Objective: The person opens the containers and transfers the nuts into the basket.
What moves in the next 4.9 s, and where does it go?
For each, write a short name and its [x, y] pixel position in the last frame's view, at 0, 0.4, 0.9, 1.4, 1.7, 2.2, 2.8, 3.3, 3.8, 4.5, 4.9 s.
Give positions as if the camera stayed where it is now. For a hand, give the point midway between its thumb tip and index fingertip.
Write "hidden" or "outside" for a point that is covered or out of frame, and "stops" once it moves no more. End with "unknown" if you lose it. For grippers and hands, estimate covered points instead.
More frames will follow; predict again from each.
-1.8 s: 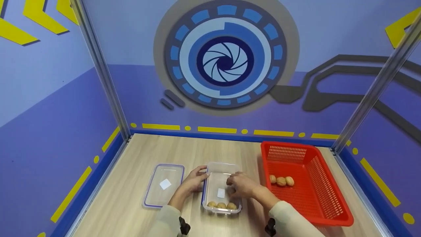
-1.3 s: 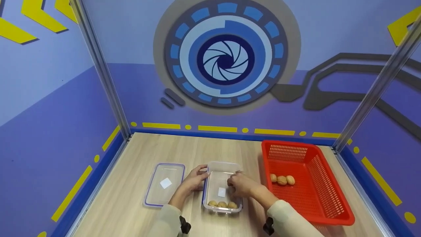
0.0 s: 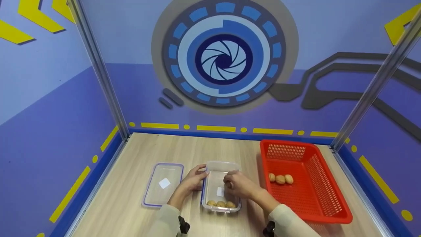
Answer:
walnut: [228, 185] [229, 179] [238, 176] [251, 169] [261, 162] [276, 161] [280, 166] [279, 167] [280, 168] [278, 170] [280, 199]
right hand: [228, 187] [231, 182] [239, 178] [253, 171] [264, 166] [280, 163] [284, 168] [283, 169] stops

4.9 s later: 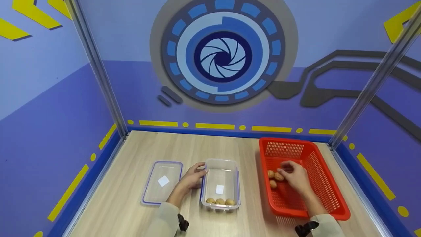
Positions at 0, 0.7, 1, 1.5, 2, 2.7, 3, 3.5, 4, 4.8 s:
right hand: [281, 169] [274, 163] [262, 162] [237, 170] [219, 183] [212, 192] [210, 198] stops

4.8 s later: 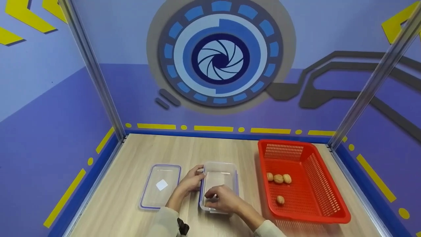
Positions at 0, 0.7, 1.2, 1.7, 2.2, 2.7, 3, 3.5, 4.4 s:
walnut: [209, 203] [209, 204] [209, 203] [209, 201] [209, 198] [208, 194] [212, 192] [225, 180] [259, 166]
right hand: [208, 203] [209, 204] [210, 203] [210, 201] [210, 199] [209, 195] [212, 192] [225, 181] [261, 167]

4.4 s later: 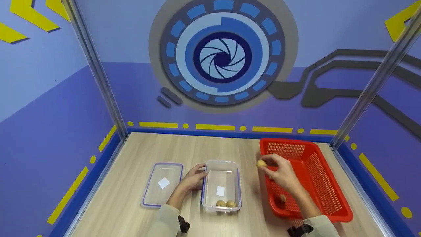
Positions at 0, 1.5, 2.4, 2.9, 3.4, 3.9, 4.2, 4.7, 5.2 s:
walnut: [261, 164] [273, 171] [276, 190] stops
right hand: [262, 165] [275, 172] [275, 171] [274, 168] [260, 165] [239, 173] [229, 179] [221, 192] [219, 199]

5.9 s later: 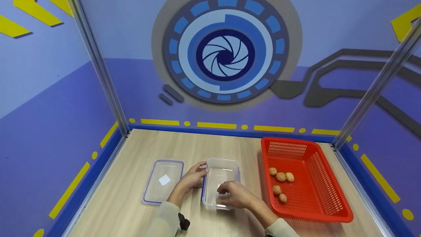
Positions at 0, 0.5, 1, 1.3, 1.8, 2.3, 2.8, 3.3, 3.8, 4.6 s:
walnut: [221, 202] [221, 202] [221, 201] [220, 201] [220, 198] [222, 195] [234, 180] [252, 166] [266, 163] [277, 167]
right hand: [221, 199] [222, 200] [222, 202] [223, 201] [222, 198] [223, 197] [235, 182] [254, 168] [269, 165] [279, 168]

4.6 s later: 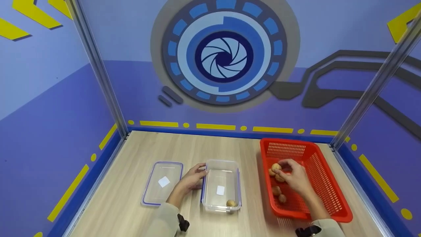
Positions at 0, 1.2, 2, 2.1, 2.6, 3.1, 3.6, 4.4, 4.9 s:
walnut: [276, 168] [274, 174] [283, 187] stops
right hand: [278, 169] [276, 175] [273, 166] [270, 165] [248, 171] [232, 186] [229, 195] [229, 199] [230, 201]

